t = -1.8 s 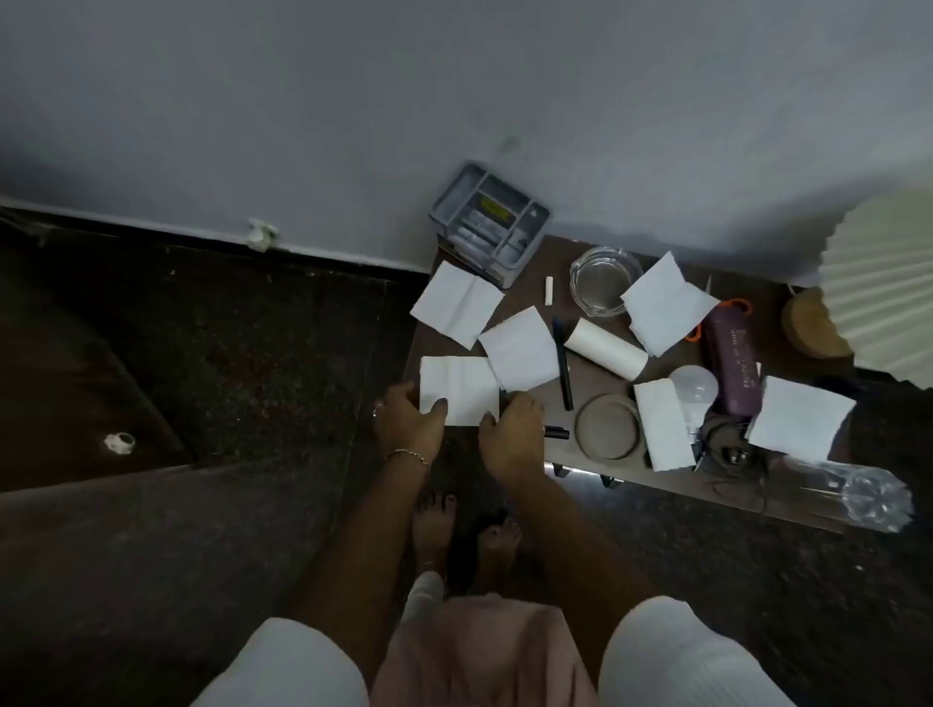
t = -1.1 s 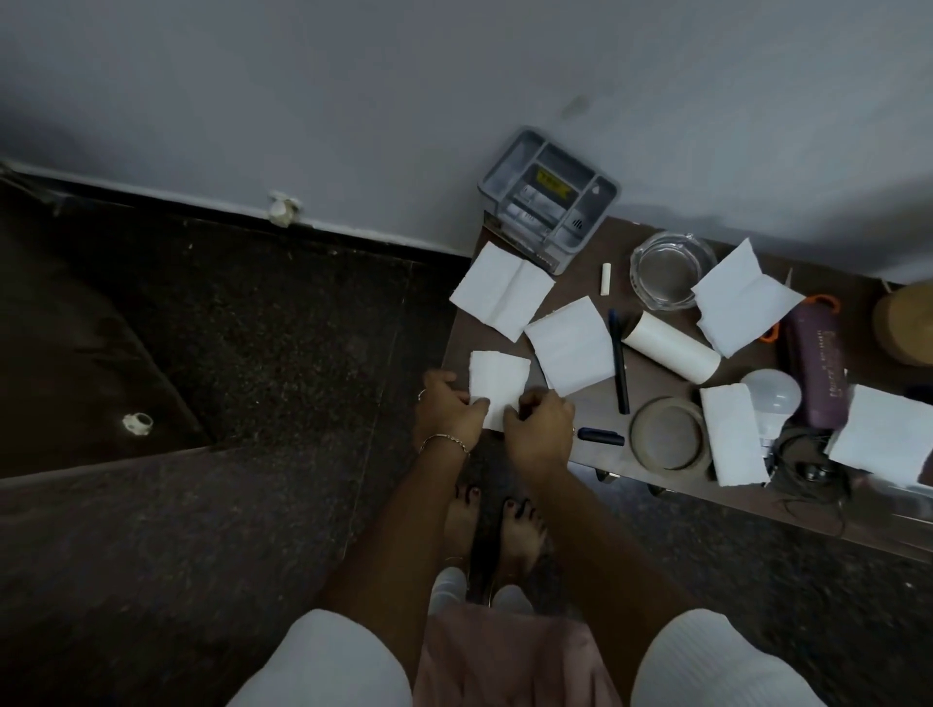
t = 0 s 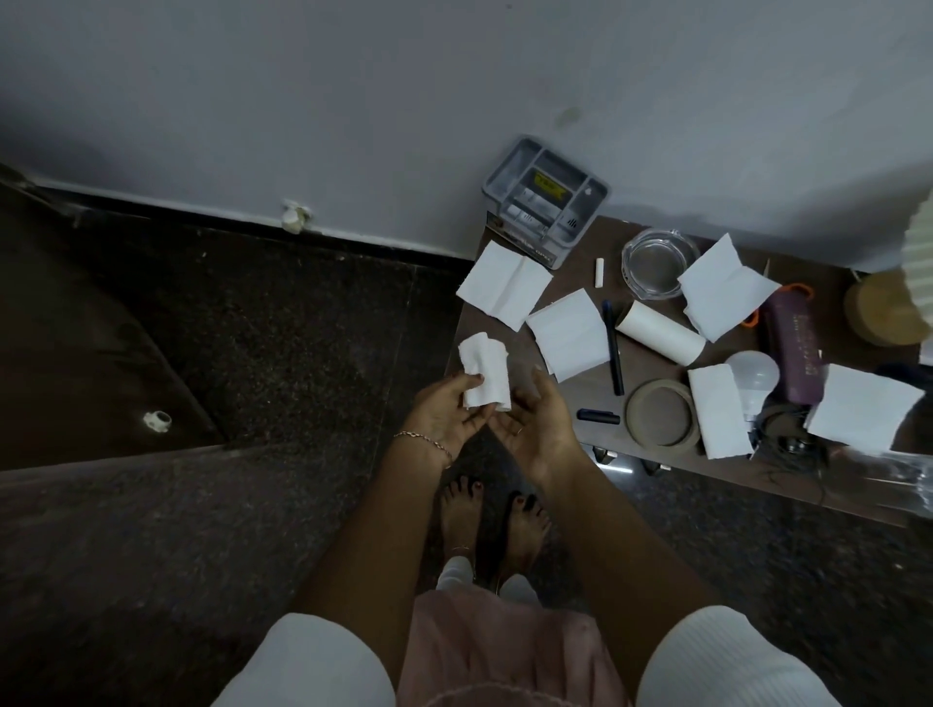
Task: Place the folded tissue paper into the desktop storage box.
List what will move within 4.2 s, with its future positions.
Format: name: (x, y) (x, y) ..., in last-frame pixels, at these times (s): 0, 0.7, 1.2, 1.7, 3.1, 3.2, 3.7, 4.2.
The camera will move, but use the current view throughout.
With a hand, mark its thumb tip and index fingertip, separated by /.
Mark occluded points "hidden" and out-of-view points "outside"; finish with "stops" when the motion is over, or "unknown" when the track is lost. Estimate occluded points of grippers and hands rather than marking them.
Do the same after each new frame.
white tissue paper: (485, 370) (500, 352) (503, 333) (548, 269) (559, 166) stops
left hand: (483, 380)/(485, 373) (501, 353)/(496, 350) (506, 333)/(509, 329) (540, 277)/(541, 273) (501, 191)/(499, 196) (500, 194)/(497, 197) (479, 238)/(476, 246) (479, 291)/(476, 282)
right hand: (529, 367)/(502, 387) (510, 363)/(509, 348) (538, 342)/(541, 324) (556, 262)/(563, 256) (572, 176)/(579, 171) (571, 178)/(577, 167) (595, 258)/(603, 251) (505, 332)/(515, 304)

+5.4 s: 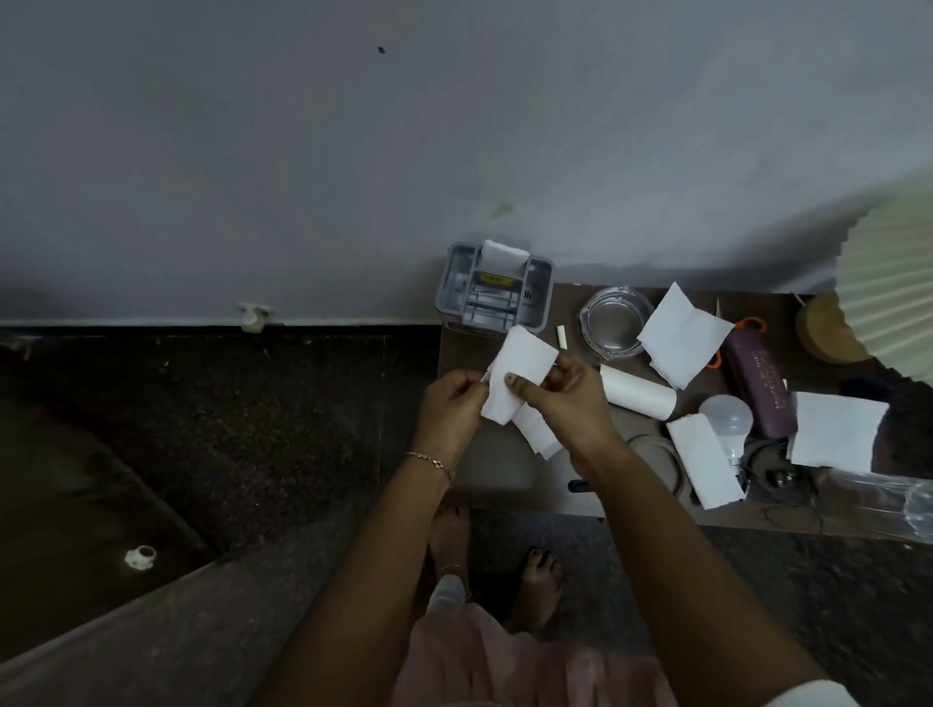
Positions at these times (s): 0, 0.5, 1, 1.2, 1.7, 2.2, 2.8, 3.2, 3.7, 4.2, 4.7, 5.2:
white tissue paper: (518, 373) (520, 248) (505, 254) (495, 260) (483, 265) stops
white tissue paper: (538, 433) (538, 433) (538, 433) (538, 433) (538, 433) (538, 433) (538, 433) (549, 402) (549, 409) (537, 406) (543, 399) (504, 388)
left hand: (487, 384)/(498, 383) (455, 292)/(427, 285) (447, 309)/(451, 308) (443, 318)/(449, 313) (445, 322)/(447, 319) (445, 315)/(447, 315) (503, 394)/(490, 391) (530, 410)/(511, 370) (538, 402)/(526, 401) (541, 409)/(539, 398) (531, 411)/(528, 398) (503, 377)/(514, 384)
right hand: (510, 378)/(522, 358) (555, 256)/(546, 242) (543, 252)/(526, 239) (523, 253)/(520, 243) (523, 274)/(504, 253) (531, 271)/(523, 264) (580, 436)/(587, 420) (538, 454)/(557, 425) (562, 457)/(558, 426) (566, 410)/(549, 415) (560, 402)/(563, 391) (533, 413)/(509, 389)

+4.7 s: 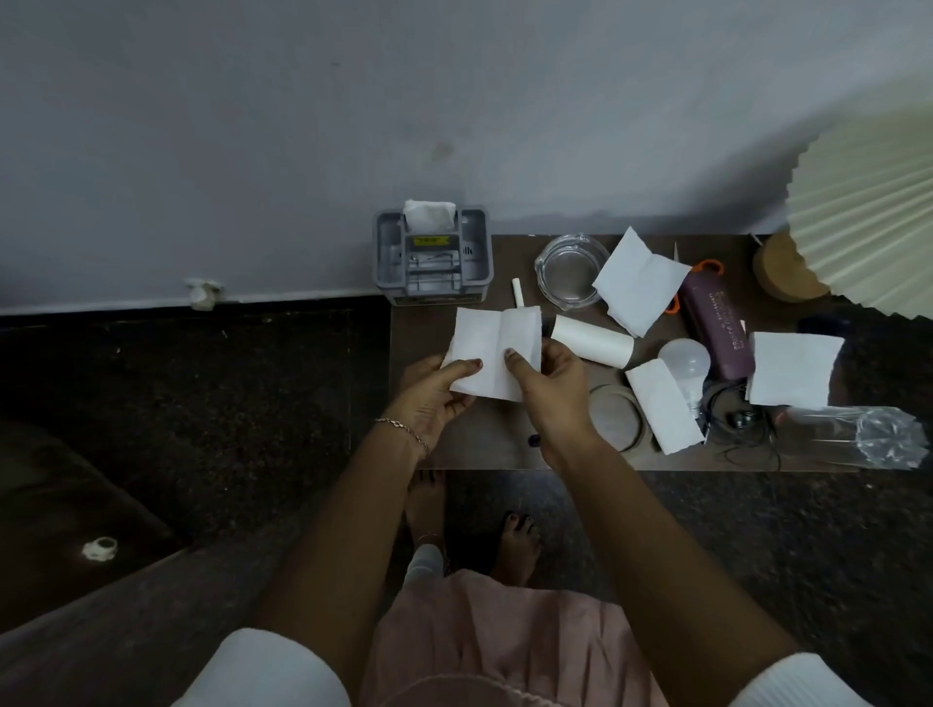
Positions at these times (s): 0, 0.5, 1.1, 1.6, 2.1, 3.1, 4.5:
white tissue paper: (496, 351) (451, 340) (439, 257) (421, 238) (424, 245) (433, 229) (438, 262)
left hand: (482, 362)/(480, 351) (449, 328)/(464, 336) (421, 251)/(424, 243) (399, 233)/(410, 229) (406, 243)/(417, 233) (422, 221)/(418, 210) (414, 274)/(424, 256)
right hand: (510, 350)/(515, 340) (479, 360)/(456, 339) (458, 276)/(465, 264) (455, 224)/(444, 227) (447, 252)/(433, 242) (452, 245)/(457, 235) (461, 273)/(458, 253)

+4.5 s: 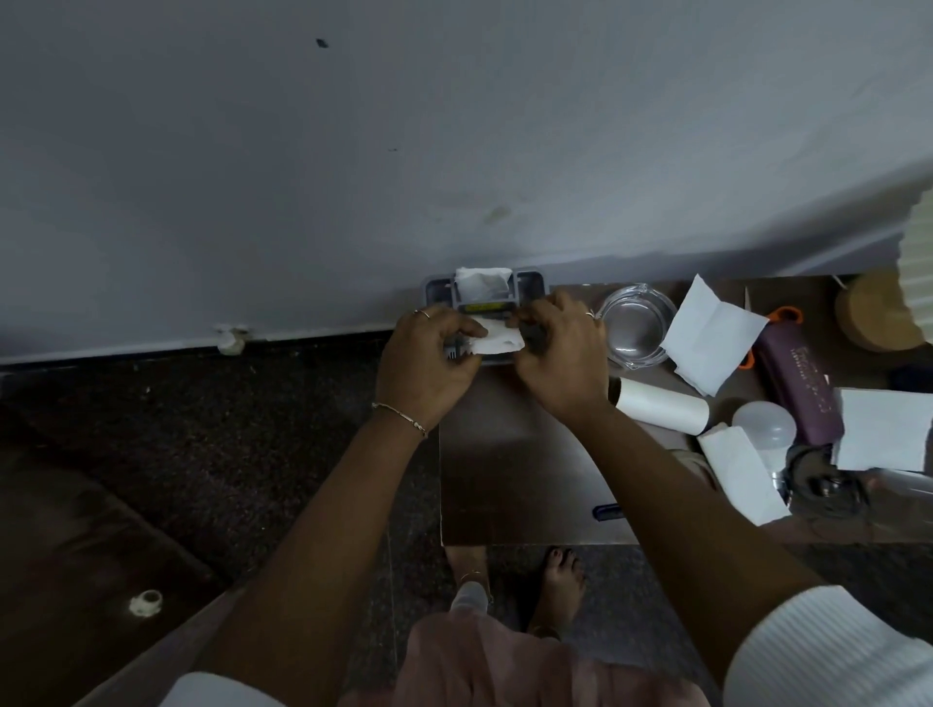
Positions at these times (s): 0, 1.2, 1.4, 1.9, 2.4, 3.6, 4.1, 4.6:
white tissue paper: (496, 337) (486, 299) (483, 300) (492, 315) (486, 310) stops
white tissue paper: (744, 474) (744, 474) (744, 474) (744, 474) (744, 474) (758, 466) (712, 448) (578, 388)
left hand: (472, 354)/(482, 334) (474, 286)/(469, 279) (468, 295)/(461, 291) (474, 308)/(469, 285) (588, 391)/(585, 376) (743, 500)/(757, 501) (732, 447)/(713, 415) (584, 389)/(570, 360)
right hand: (521, 346)/(515, 323) (513, 305)/(512, 293) (510, 306)/(510, 291) (516, 317)/(527, 286) (620, 413)/(637, 386) (796, 514)/(787, 499) (773, 482)/(766, 467) (603, 415)/(607, 397)

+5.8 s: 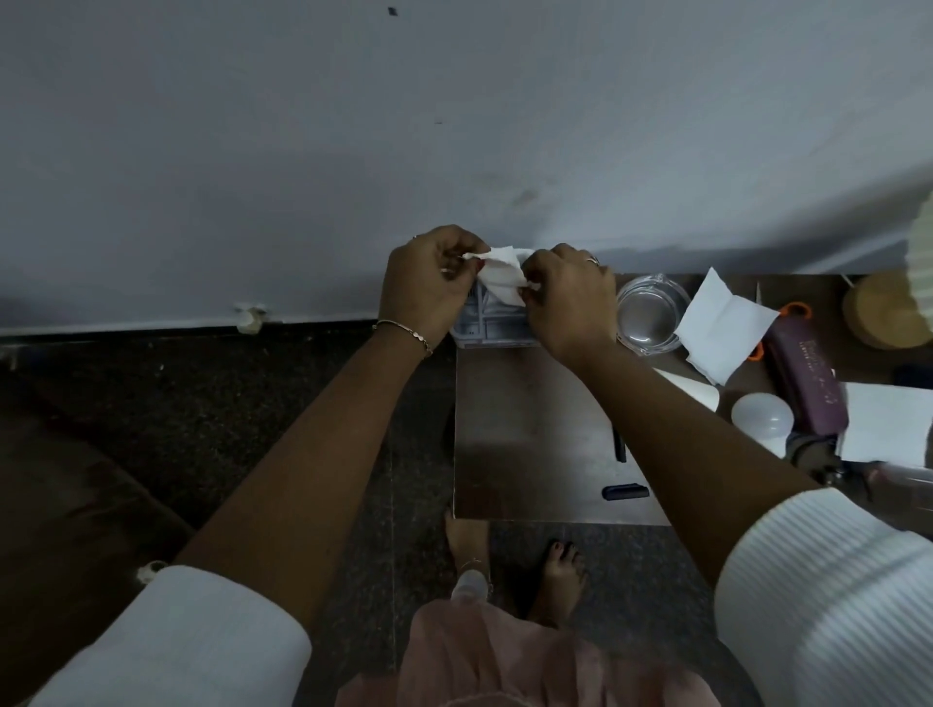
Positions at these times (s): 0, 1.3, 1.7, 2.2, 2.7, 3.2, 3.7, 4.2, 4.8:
white tissue paper: (501, 274) (508, 294) (516, 295) (524, 303) (517, 292) stops
left hand: (474, 261)/(485, 251) (493, 296)/(491, 282) (487, 288)/(501, 266) (524, 287)/(510, 270) (500, 279)/(500, 276) (492, 262)/(492, 244) (645, 342)/(638, 315) (712, 358)/(695, 328) (707, 328)/(697, 318)
right hand: (536, 291)/(531, 273) (542, 284)/(530, 273) (530, 304)/(542, 284) (539, 309)/(541, 296) (541, 304)/(545, 294) (544, 313)/(563, 265) (680, 368)/(714, 331) (746, 372)/(755, 361) (730, 357)/(732, 351)

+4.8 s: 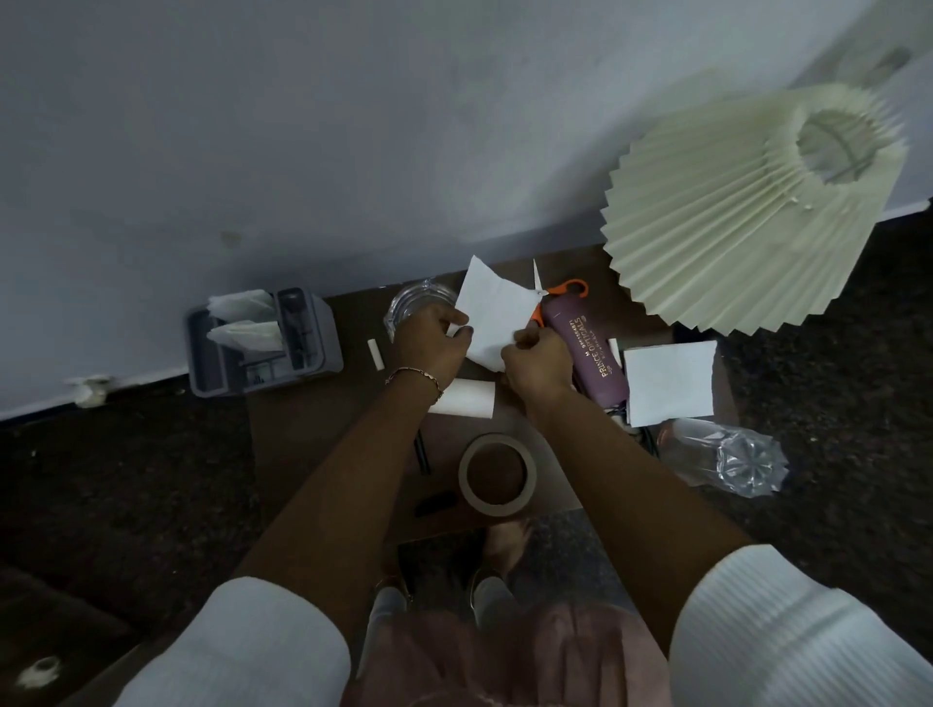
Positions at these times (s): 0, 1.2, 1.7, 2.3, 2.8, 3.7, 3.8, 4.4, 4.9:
white tissue paper: (494, 312) (394, 353) (314, 400) (244, 346) (254, 347) (263, 345) (266, 344) (263, 367) (258, 346)
left hand: (467, 328)/(463, 318) (374, 375)/(399, 364) (260, 406)/(287, 407) (212, 364)/(210, 345) (214, 367)/(214, 354) (219, 355)/(220, 338) (221, 354)/(222, 338) (217, 376)/(227, 358) (214, 358)/(216, 349)
right hand: (501, 351)/(507, 342) (414, 368)/(418, 334) (306, 400)/(334, 370) (239, 354)/(220, 349) (259, 361)/(262, 334) (285, 343)/(280, 339) (287, 343)/(281, 340) (280, 366)/(258, 351) (277, 363)/(270, 333)

